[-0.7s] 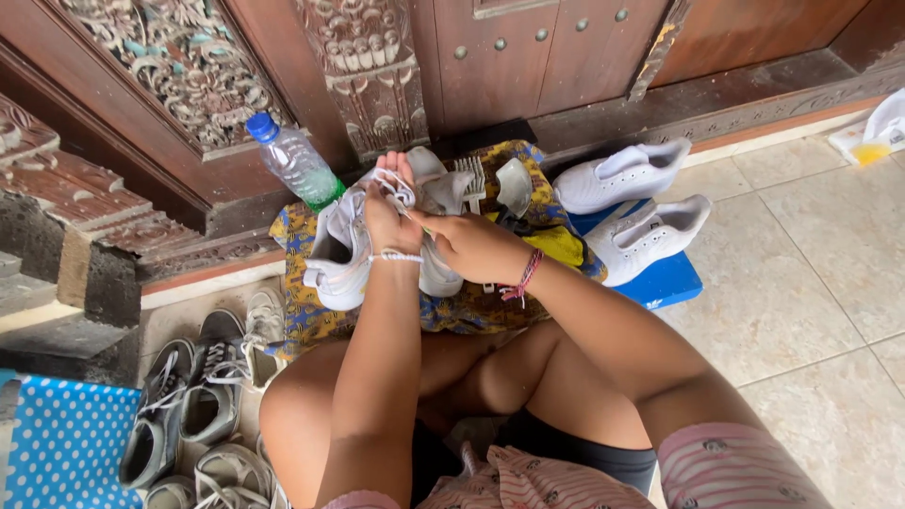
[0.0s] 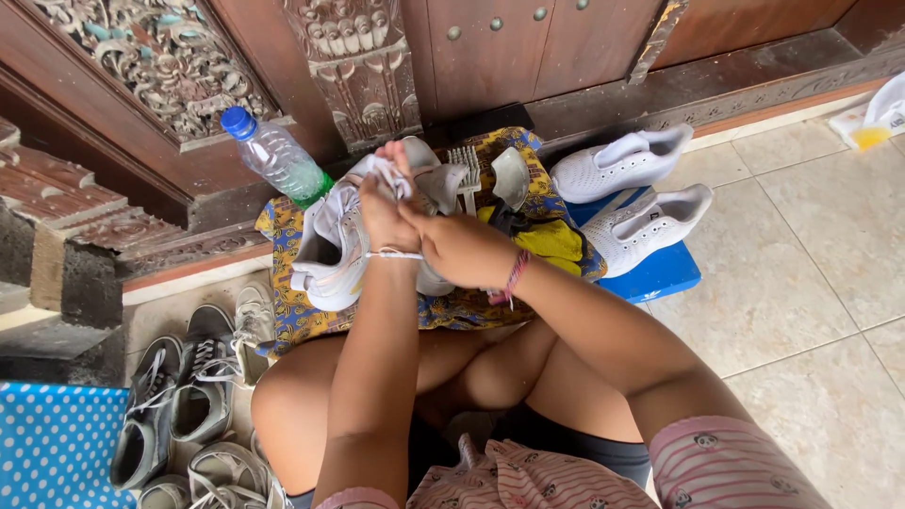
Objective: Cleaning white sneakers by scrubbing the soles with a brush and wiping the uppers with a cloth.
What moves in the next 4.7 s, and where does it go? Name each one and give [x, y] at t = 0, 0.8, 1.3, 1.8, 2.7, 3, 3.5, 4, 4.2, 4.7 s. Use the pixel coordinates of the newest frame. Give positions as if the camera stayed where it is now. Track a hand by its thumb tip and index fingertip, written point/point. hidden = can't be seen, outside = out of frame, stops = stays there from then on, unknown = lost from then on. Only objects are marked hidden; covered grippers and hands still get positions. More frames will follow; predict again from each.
white shoelace bundle: [390, 181] [406, 185] [400, 184] [413, 187] [416, 178] [410, 176] [417, 173] [392, 172] [402, 168] [411, 165]
white and green toothbrush: [414, 216] [417, 200] [407, 203] [416, 197] [417, 203] [411, 203] [417, 209] [415, 230] [414, 203] [415, 189]
left hand: [374, 174]/[382, 150] [400, 181]/[412, 160] [373, 178]/[389, 151] [393, 183]/[414, 156] [385, 174]/[414, 147] [386, 178]/[413, 152] [392, 181]/[416, 162] [368, 175]/[387, 155] [380, 167]/[403, 143] [389, 168]/[410, 146]
right hand: [426, 235]/[400, 215] [426, 218]/[403, 184] [429, 226]/[400, 191] [433, 214]/[403, 185] [427, 224]/[399, 201] [432, 222]/[397, 187] [432, 222]/[405, 196] [436, 247]/[406, 225] [432, 219]/[409, 187] [430, 210]/[400, 178]

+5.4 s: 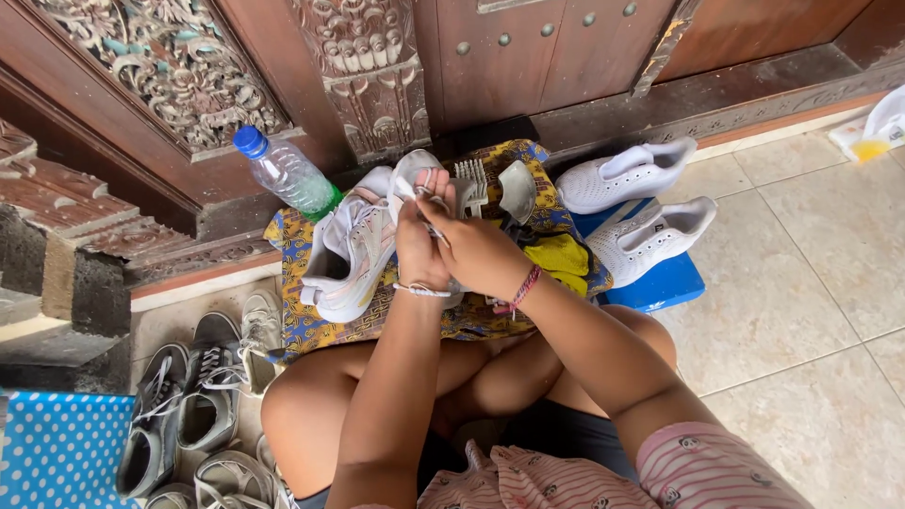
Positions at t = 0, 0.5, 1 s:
white shoelace bundle: [423, 197] [408, 211] [419, 224]
white and green toothbrush: [431, 222] [426, 245] [430, 190]
left hand: [410, 195]/[430, 175] [390, 198]/[406, 172] [398, 195]/[435, 190]
right hand: [444, 242]/[420, 208] [453, 263]/[425, 234] [431, 232]/[428, 191]

